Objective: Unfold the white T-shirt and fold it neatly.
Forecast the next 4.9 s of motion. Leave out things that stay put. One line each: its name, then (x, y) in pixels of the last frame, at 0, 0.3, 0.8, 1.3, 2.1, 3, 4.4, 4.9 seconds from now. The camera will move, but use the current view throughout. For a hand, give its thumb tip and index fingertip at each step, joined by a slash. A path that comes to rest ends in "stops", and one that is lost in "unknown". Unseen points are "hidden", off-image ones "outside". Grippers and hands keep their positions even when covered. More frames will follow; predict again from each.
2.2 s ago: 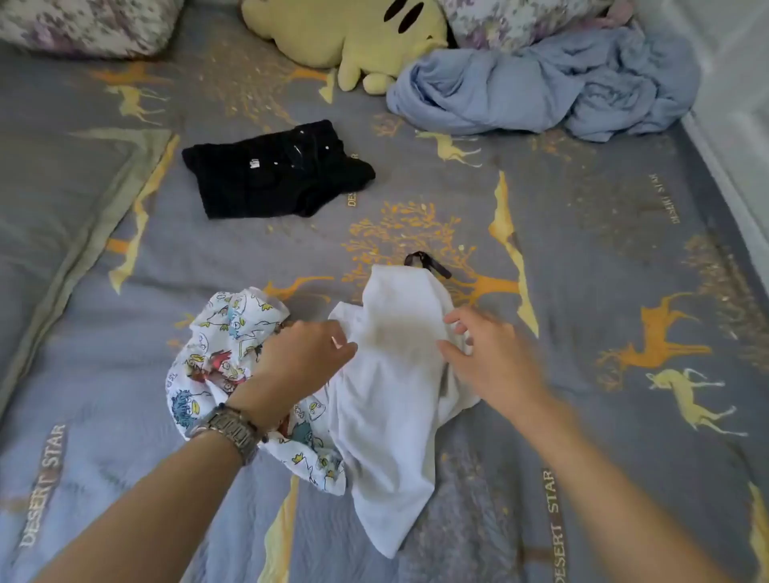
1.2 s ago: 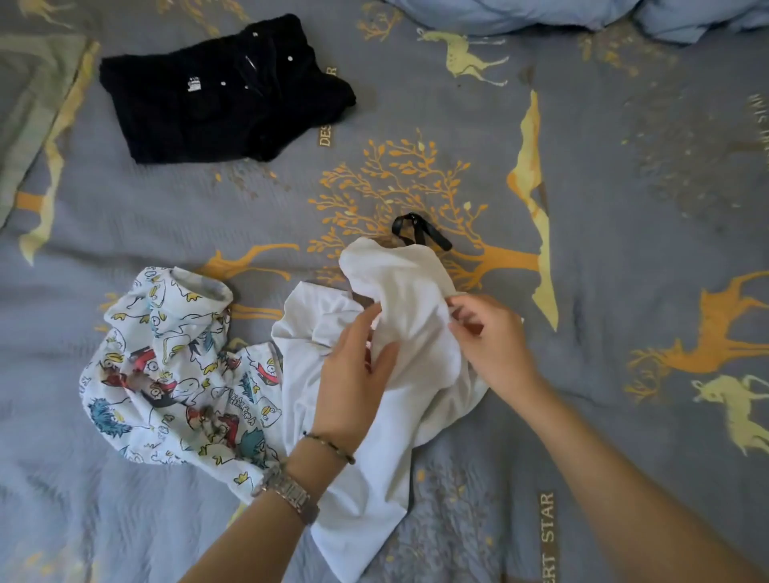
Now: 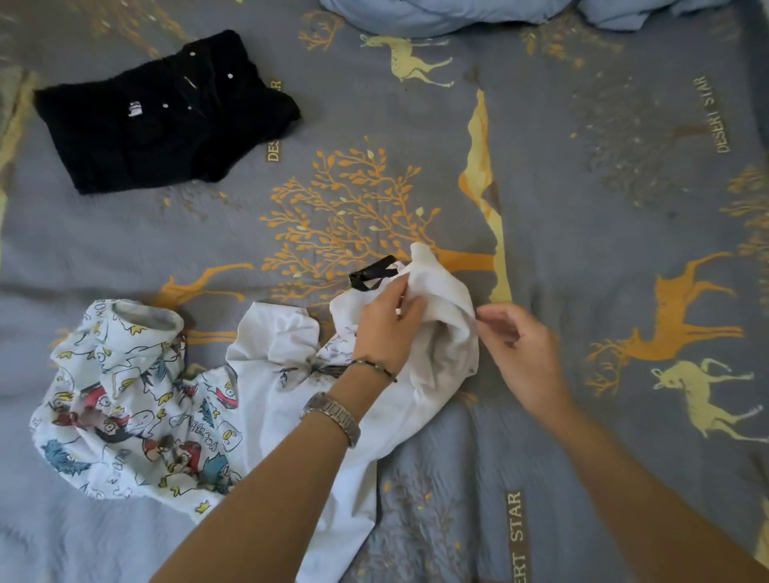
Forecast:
white T-shirt with black butterfly print: (342, 403) (350, 402) (363, 388) (359, 383) (347, 344) (364, 347) (419, 366) (440, 369)
left hand: (420, 296)/(417, 275) (463, 327)/(469, 292) (358, 307)/(345, 282) (355, 292)/(346, 295) (333, 261)/(325, 241) (409, 404)/(418, 382) (568, 389)/(574, 348) (398, 391)/(403, 378)
right hand: (476, 323)/(474, 314) (464, 291)/(469, 278) (506, 276)/(499, 262) (516, 269)/(503, 245) (486, 245)/(493, 222) (542, 276)/(535, 275) (656, 284)/(662, 282) (522, 408)/(537, 410)

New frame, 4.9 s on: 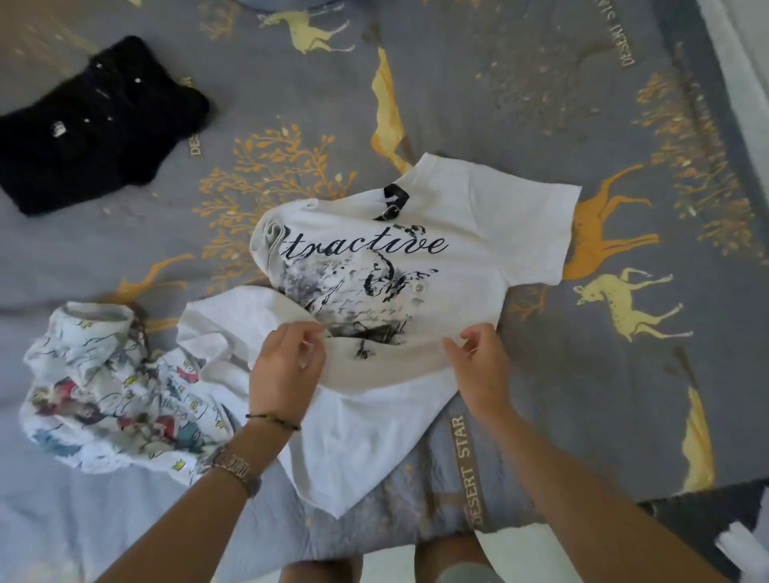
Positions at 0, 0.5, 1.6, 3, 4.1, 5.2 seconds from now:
white T-shirt with black butterfly print: (367, 319) (370, 322) (338, 374) (409, 369) (429, 414) (447, 435)
left hand: (316, 339)/(322, 329) (350, 471)/(336, 458) (331, 532)/(334, 524) (293, 487)/(269, 456) (264, 581)/outside outside/(291, 581)
right hand: (446, 340)/(460, 341) (407, 442)/(425, 439) (405, 500)/(394, 490) (607, 498)/(601, 482) (666, 498)/(648, 487) (654, 515)/(653, 510)

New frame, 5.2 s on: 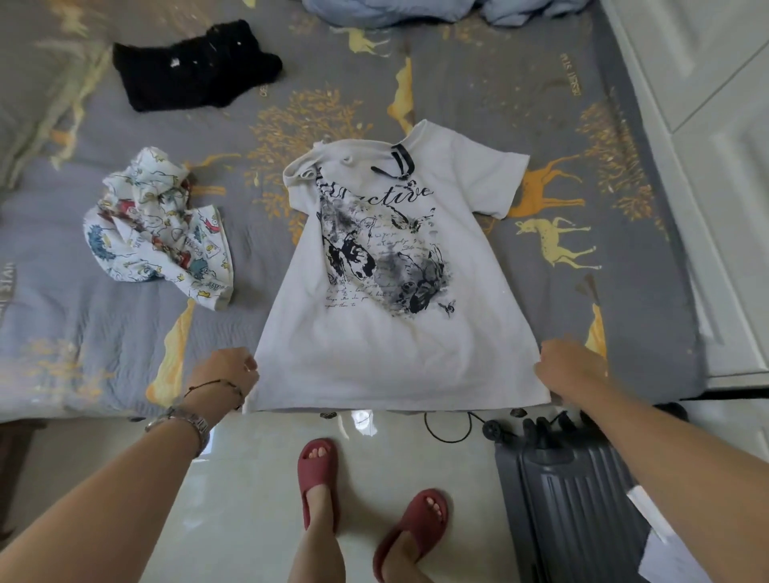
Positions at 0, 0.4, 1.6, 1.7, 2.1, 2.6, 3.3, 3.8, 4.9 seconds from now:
white T-shirt with black butterfly print: (396, 270) (378, 258) (376, 216) (374, 209) (372, 184) (375, 205) (359, 200) (350, 203) (339, 203)
left hand: (250, 364)/(251, 365) (237, 250)/(239, 257) (295, 160)/(293, 169) (294, 148)/(292, 155) (301, 81)/(299, 95) (283, 136)/(258, 140) (244, 166)/(233, 152) (231, 159)/(215, 168) (194, 193)/(185, 174)
right hand: (545, 361)/(547, 364) (437, 219)/(445, 224) (330, 146)/(341, 146) (333, 132)/(346, 134) (347, 102)/(361, 106) (349, 132)/(365, 131) (285, 179)/(287, 143) (287, 200)/(282, 148) (279, 202)/(271, 146)

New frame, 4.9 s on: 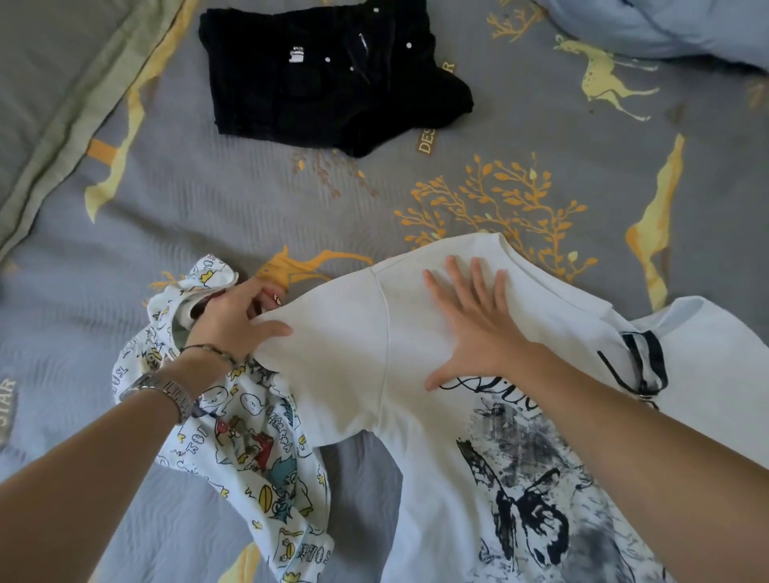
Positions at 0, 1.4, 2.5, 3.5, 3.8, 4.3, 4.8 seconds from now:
white T-shirt with black butterfly print: (547, 469) (584, 475) (622, 462) (611, 456) (591, 453) (660, 526) (578, 522)
left hand: (294, 331)/(287, 304) (692, 363)/(696, 354) (725, 283)/(726, 270) (689, 365)/(711, 316) (678, 362)/(705, 308) (670, 334)/(703, 293) (597, 364)/(626, 317)
right hand: (425, 385)/(428, 269) (679, 458)/(731, 367) outside outside outside outside (691, 535)/(628, 470)

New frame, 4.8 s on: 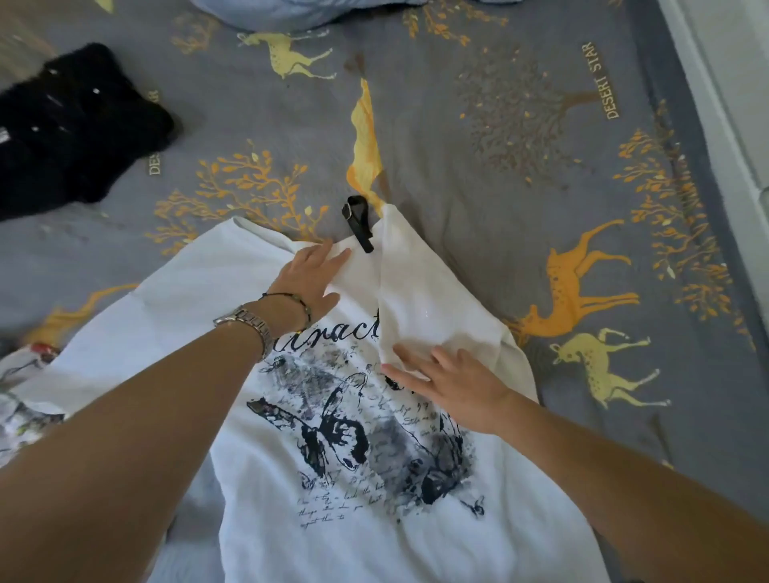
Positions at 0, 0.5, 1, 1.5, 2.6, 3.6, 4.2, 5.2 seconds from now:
white T-shirt with black butterfly print: (367, 421) (338, 406) (287, 401) (289, 396) (289, 395) (318, 395) (338, 406) (344, 396)
left hand: (336, 290)/(345, 243) (151, 298)/(175, 276) (30, 402)/(13, 376) (56, 394)/(38, 366) (130, 390)/(100, 354) (154, 420)/(140, 413) (207, 413)/(210, 409) (185, 288)/(181, 273)
right hand: (449, 390)/(394, 362) (368, 277)/(358, 272) (181, 338)/(170, 291) (187, 386)/(136, 301) (131, 323)/(127, 306) (150, 330)/(161, 339) (243, 299)/(228, 280) (271, 299)/(264, 280)

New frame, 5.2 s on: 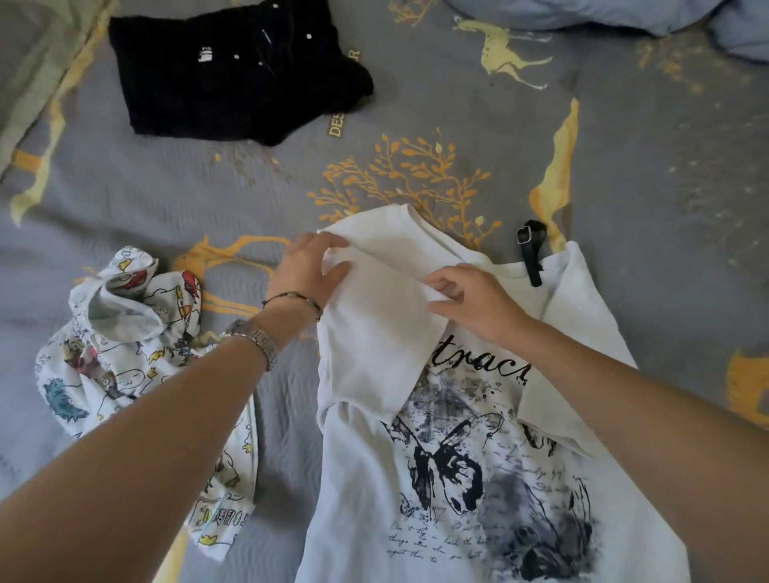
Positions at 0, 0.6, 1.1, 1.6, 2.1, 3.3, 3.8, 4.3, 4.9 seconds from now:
white T-shirt with black butterfly print: (475, 433) (482, 427) (483, 421) (484, 408) (502, 427) (497, 575) (501, 567) (511, 578) (506, 559)
left hand: (347, 264)/(343, 246) (323, 252)/(312, 246) (322, 245)/(313, 220) (350, 217)/(343, 201) (350, 199)/(346, 192) (328, 530)/(335, 531) (329, 548)/(340, 543) (357, 543)/(361, 548) (375, 404)/(345, 382)
right hand: (428, 304)/(422, 280) (564, 269)/(576, 243) (592, 279)/(611, 280) (614, 267)/(623, 257) (657, 265)/(677, 255) (717, 567)/(683, 557) (690, 578)/(669, 553) (691, 573)/(673, 565) (640, 438)/(650, 419)

